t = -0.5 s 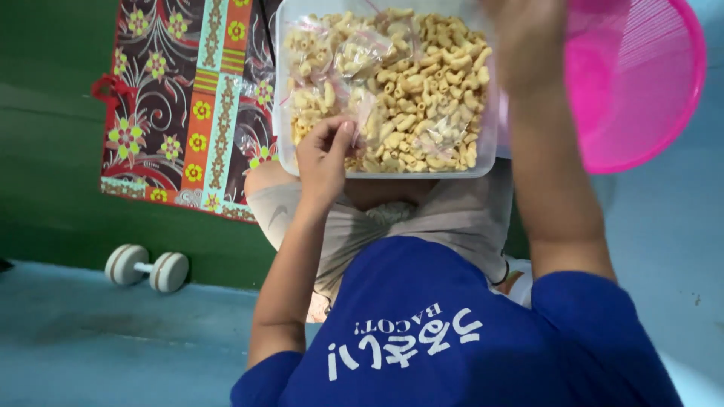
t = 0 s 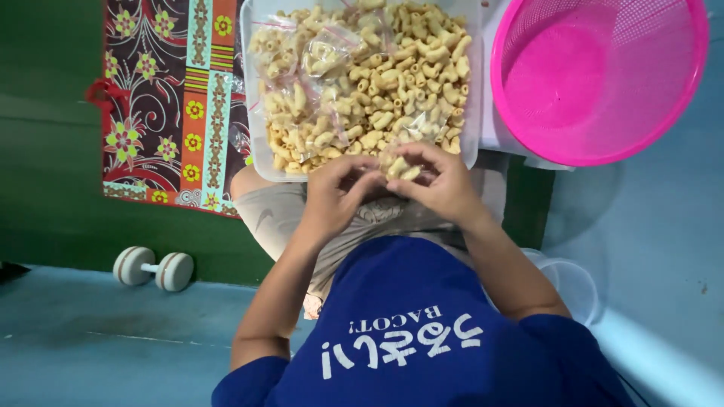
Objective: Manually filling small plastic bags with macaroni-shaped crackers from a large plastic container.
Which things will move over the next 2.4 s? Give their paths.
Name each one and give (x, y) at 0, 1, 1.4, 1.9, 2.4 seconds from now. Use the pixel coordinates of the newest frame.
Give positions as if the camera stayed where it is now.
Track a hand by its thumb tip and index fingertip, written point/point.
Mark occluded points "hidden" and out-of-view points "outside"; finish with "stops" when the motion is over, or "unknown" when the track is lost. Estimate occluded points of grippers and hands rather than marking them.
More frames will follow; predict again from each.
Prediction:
left hand: (381, 177)/(375, 158) (407, 203)/(397, 199) (406, 193)/(401, 194) (385, 188)/(379, 194) (379, 175)/(380, 169)
right hand: (386, 188)/(395, 150) (403, 187)/(405, 190) (403, 185)/(407, 188) (402, 188)/(409, 193) (414, 186)/(424, 182)

